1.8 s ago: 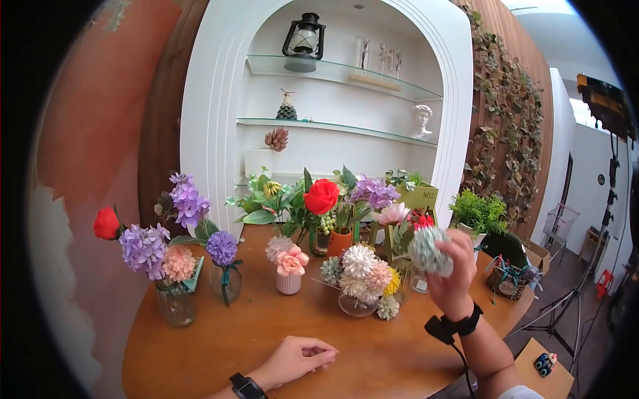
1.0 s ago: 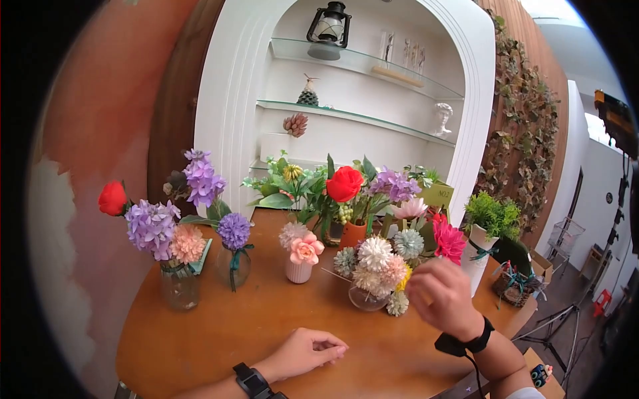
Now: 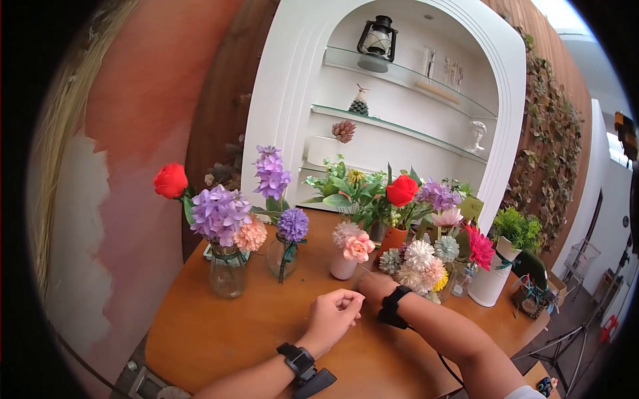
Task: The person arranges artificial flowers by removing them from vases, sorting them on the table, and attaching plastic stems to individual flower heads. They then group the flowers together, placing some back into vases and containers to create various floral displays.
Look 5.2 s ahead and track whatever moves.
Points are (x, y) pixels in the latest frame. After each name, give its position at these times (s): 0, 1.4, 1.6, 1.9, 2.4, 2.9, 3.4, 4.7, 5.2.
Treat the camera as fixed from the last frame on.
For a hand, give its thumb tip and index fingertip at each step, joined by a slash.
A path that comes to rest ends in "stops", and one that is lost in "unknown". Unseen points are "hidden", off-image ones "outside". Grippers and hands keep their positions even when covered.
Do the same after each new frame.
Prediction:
cream pompom flower head: (432, 297) (432, 297) (432, 297) (432, 297) (432, 297) (432, 297) (432, 297) (391, 327) (368, 332)
white plastic stem: hidden hidden hidden hidden hidden (408, 307) (454, 292) (429, 314) (423, 308)
right hand: (364, 291)/(364, 291) (373, 282)/(374, 282) (373, 281)/(375, 280) (374, 280)/(377, 279) (364, 304)/(366, 300) (426, 315)/(420, 312) (463, 299)/(450, 295) (436, 313)/(423, 326) (425, 330)/(416, 330)

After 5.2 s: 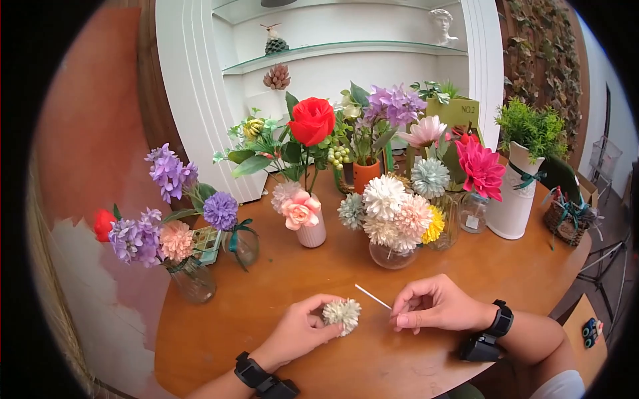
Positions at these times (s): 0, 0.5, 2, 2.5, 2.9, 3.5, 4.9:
cream pompom flower head: (341, 315) (316, 288) (330, 294) (331, 295) stops
white plastic stem: (376, 299) (371, 316) (370, 325) stops
left hand: (346, 327)/(345, 301) (310, 299)/(309, 268) (320, 300)/(322, 282) stops
right hand: (400, 320)/(391, 316) (400, 349)/(383, 338) (397, 349)/(378, 339) stops

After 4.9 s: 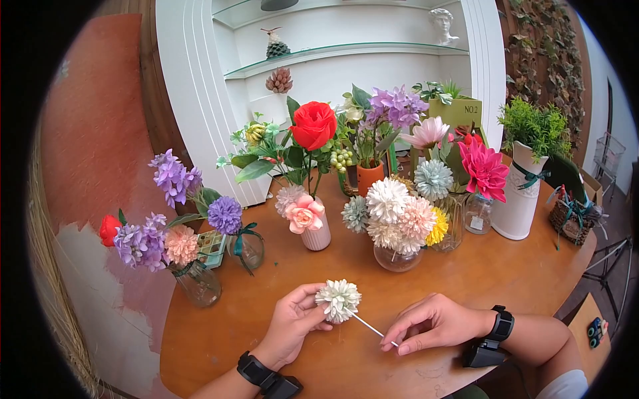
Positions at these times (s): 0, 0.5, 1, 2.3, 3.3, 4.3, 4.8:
left hand: (327, 306)/(328, 287) (327, 306)/(329, 287) (328, 307)/(329, 287) (331, 311)/(334, 298) stops

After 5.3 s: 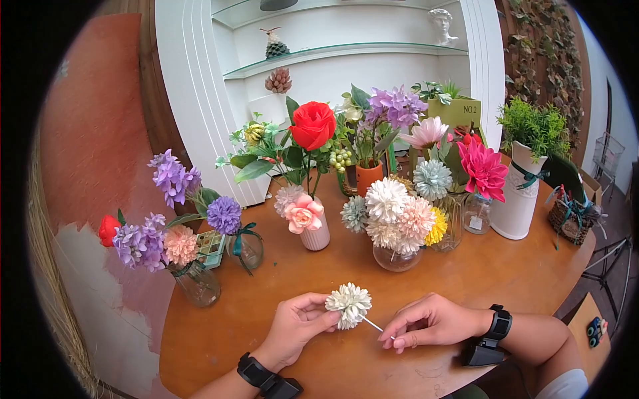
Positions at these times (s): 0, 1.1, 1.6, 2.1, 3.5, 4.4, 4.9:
cream pompom flower head: (348, 305) (348, 305) (349, 305) (345, 301) (398, 273) (385, 288) (379, 293)
white plastic stem: hidden hidden (377, 326) (375, 320) (397, 311) (394, 320) (392, 324)
left hand: (334, 314)/(338, 299) (334, 313)/(338, 298) (334, 314)/(338, 298) (334, 311)/(331, 286) (340, 319)/(343, 306) (339, 319)/(342, 306) (353, 347)/(365, 322)

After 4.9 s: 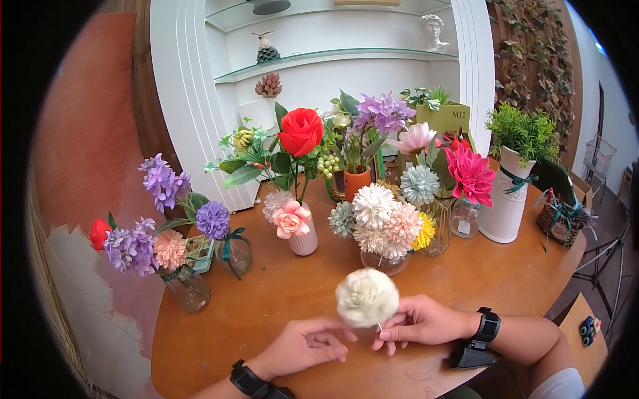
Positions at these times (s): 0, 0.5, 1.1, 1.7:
cream pompom flower head: (366, 297) (353, 328) (359, 325) (377, 313)
white plastic stem: (380, 328) (365, 348) (345, 371) (357, 336)
left hand: (342, 351)/(353, 326) (352, 365)/(369, 350) (349, 361)/(358, 354) (351, 361)/(362, 354)
right hand: (383, 333)/(378, 332) (382, 351)/(376, 347) (384, 339)/(371, 311) (399, 316)/(395, 305)

